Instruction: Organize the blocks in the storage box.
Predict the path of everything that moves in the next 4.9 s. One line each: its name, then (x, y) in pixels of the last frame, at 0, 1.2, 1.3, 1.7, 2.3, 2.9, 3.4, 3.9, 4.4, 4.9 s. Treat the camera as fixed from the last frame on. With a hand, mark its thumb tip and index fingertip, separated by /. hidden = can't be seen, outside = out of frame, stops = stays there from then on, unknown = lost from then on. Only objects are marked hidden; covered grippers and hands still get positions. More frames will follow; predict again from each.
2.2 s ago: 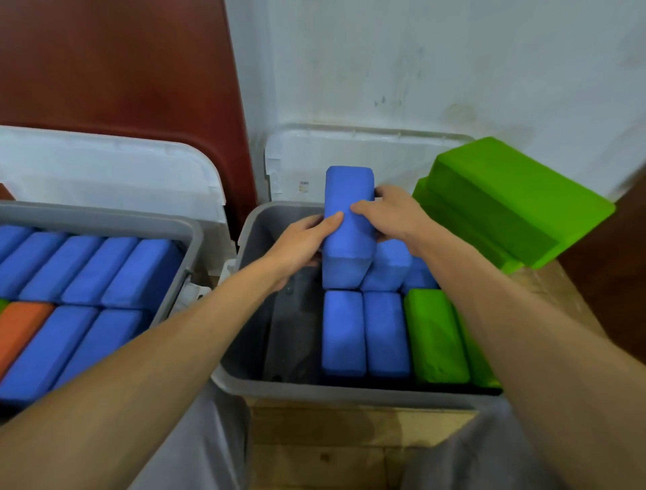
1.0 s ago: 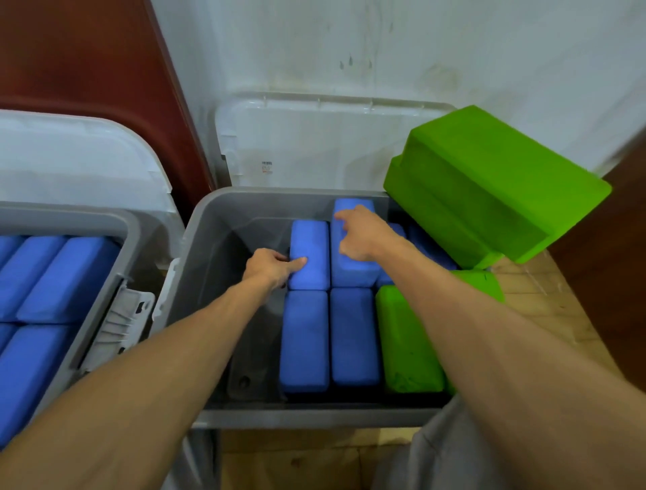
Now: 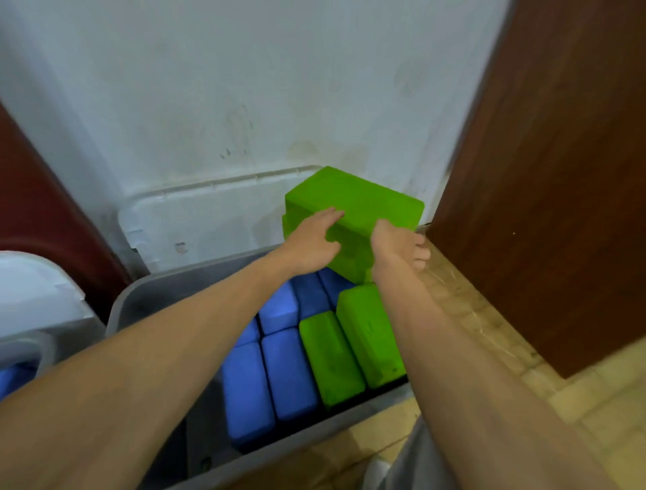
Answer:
green foam block: (353, 210) (158, 275) (160, 291) (183, 326) (198, 336) (184, 329) stops
green foam block: (345, 261) (345, 261) (345, 261) (345, 261) (345, 261) (345, 261) (338, 234) (245, 213) (131, 334) (134, 389)
left hand: (333, 244)/(340, 209) (151, 260)/(148, 261) (146, 270)/(149, 273) (177, 319)/(186, 319) (203, 339)/(186, 338) (246, 301)/(249, 286) (299, 274)/(306, 264) (208, 250)/(206, 232) (107, 291)/(139, 282) (101, 320)/(131, 322)
right hand: (385, 225)/(411, 242) (154, 239)/(201, 228) (145, 261)/(194, 241) (197, 324)/(200, 307) (236, 329)/(215, 318) (292, 248)/(298, 232) (356, 247)/(373, 256) (255, 215)/(295, 213) (123, 261)/(177, 214) (127, 315)/(140, 312)

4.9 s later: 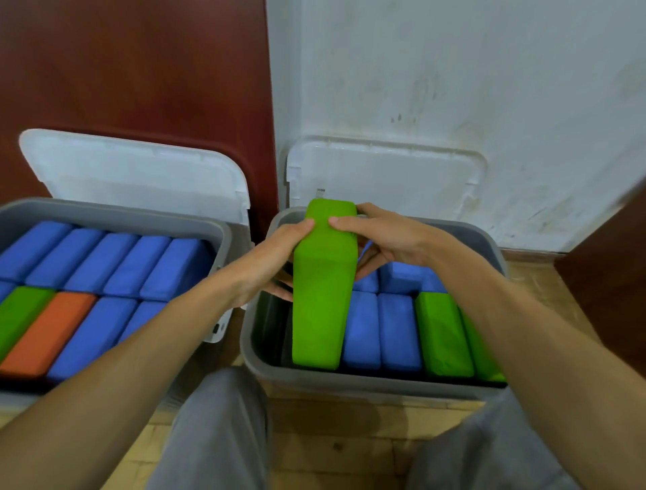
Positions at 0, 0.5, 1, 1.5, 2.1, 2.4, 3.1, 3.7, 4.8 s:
blue foam block: (401, 277) (401, 277) (401, 277) (400, 257) (391, 262) stops
green foam block: (324, 283) (326, 311) (321, 326) (321, 330) (321, 330) (320, 327) (307, 326) (321, 325) (321, 314)
green foam block: (482, 354) (482, 354) (482, 354) (482, 354) (482, 354) (482, 354) (482, 354) (482, 354) (501, 344)
left hand: (314, 221)/(322, 233) (329, 297)/(315, 291) (328, 327)/(304, 306) (350, 302)/(355, 269) (350, 298)/(347, 269) (331, 311)/(331, 271) (308, 295)/(308, 279) (317, 294)/(307, 275) (361, 321)/(377, 299)
right hand: (328, 225)/(330, 228) (350, 285)/(348, 266) (380, 297)/(375, 288) (417, 272)/(403, 250) (397, 291)/(385, 275) (387, 295)/(386, 292) (331, 300)/(328, 267) (340, 299)/(332, 262) (480, 305)/(493, 286)

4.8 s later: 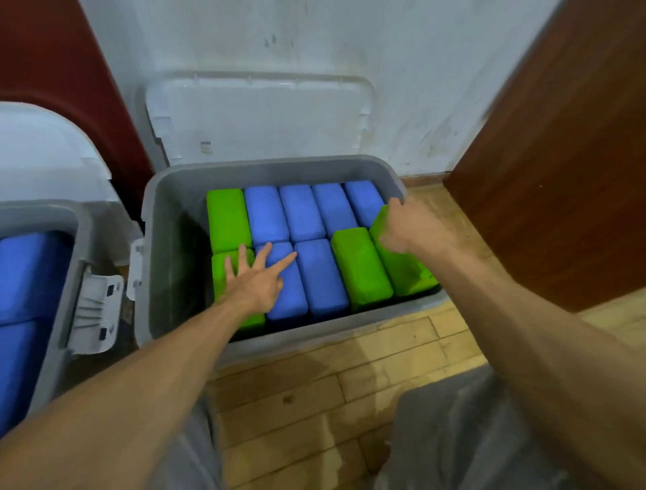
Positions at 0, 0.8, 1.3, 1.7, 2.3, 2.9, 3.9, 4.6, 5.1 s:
green foam block: (404, 258) (402, 253) (388, 257) (389, 255) (387, 259) (387, 264) (394, 269) (385, 266) (381, 265)
left hand: (280, 276)/(292, 249) (359, 287)/(352, 240) (359, 284)/(352, 238) (357, 269)/(351, 238) (352, 269)/(347, 236) (351, 269)/(345, 236) (351, 268)/(343, 229) (346, 269)/(337, 230) (314, 266)/(308, 225)
right hand: (387, 229)/(396, 208) (400, 230)/(386, 214) (385, 237)/(376, 220) (380, 212)/(379, 208) (367, 220)/(364, 205) (365, 231)/(365, 212) (361, 225)/(361, 204) (354, 223)/(360, 199) (357, 229)/(367, 207)

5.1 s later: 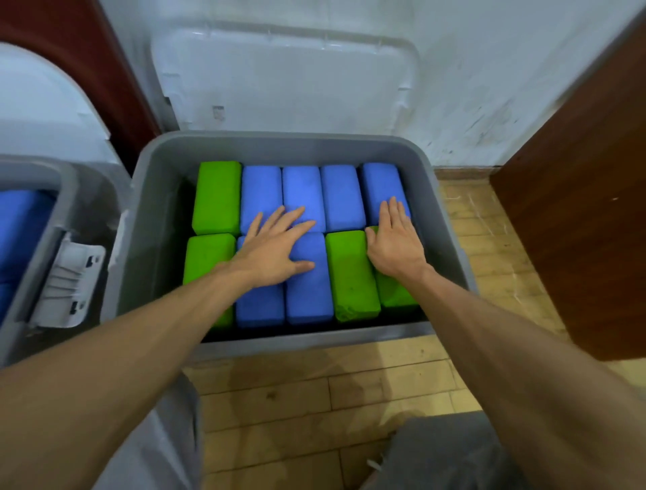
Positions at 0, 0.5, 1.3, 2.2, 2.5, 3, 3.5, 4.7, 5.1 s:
green foam block: (392, 273) (392, 276) (410, 271) (399, 274) stops
left hand: (311, 264)/(313, 216) (319, 275)/(308, 224) (372, 280)/(375, 240) (258, 287)/(242, 221) (260, 281)/(236, 212) (242, 264)/(243, 238) (258, 198)/(262, 199) outside (273, 9)/(264, 0)
right hand: (370, 226)/(386, 201) (355, 238)/(374, 208) (402, 270)/(407, 233) (327, 295)/(340, 219) (332, 288)/(344, 220) (345, 267)/(350, 248) (318, 202)/(314, 206) outside (341, 1)/outside

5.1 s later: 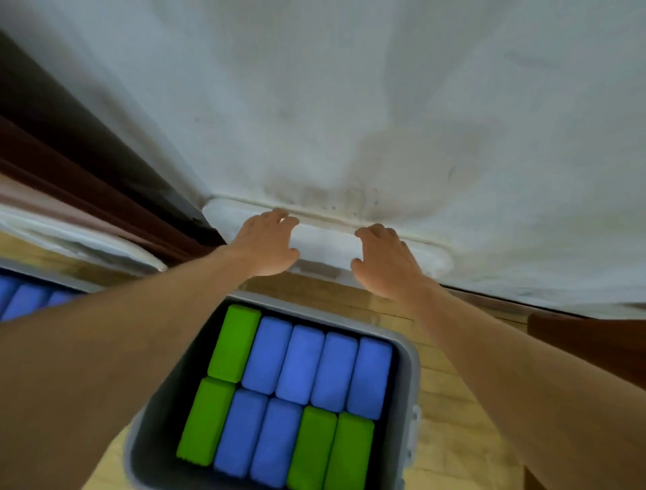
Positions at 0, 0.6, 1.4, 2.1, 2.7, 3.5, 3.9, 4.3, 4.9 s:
white plastic box lid: (327, 245) (314, 278) (285, 370) (282, 411) (291, 431) (291, 423) (284, 411) stops
left hand: (295, 245)/(297, 212) (290, 271)/(289, 262) (210, 442)/(220, 396) outside (156, 428)/(149, 394) (152, 425)/(139, 387) (151, 425)/(128, 383) (148, 416)/(149, 394) (250, 482)/(261, 456)
right hand: (359, 255)/(358, 226) (349, 295)/(340, 279) (288, 464)/(302, 431) outside (178, 459)/(197, 418) (175, 442)/(193, 404) (174, 441)/(194, 403) (174, 441)/(194, 402) (322, 468)/(330, 448)

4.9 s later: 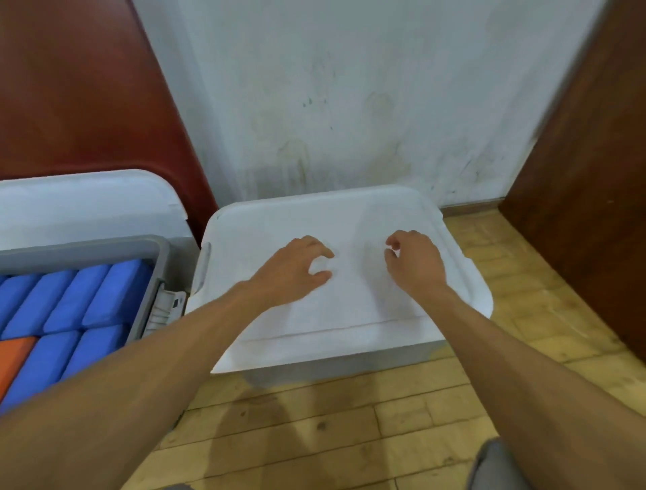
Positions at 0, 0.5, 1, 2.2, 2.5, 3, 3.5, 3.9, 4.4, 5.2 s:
white plastic box lid: (89, 210) (89, 210) (89, 210) (89, 210) (89, 210) (89, 210) (89, 210) (89, 210) (56, 227) outside
left hand: (332, 271)/(332, 255) (383, 300)/(385, 269) (385, 299)/(385, 268) outside unknown
right hand: (390, 246)/(389, 239) (452, 252)/(479, 266) (457, 249)/(464, 247) outside unknown

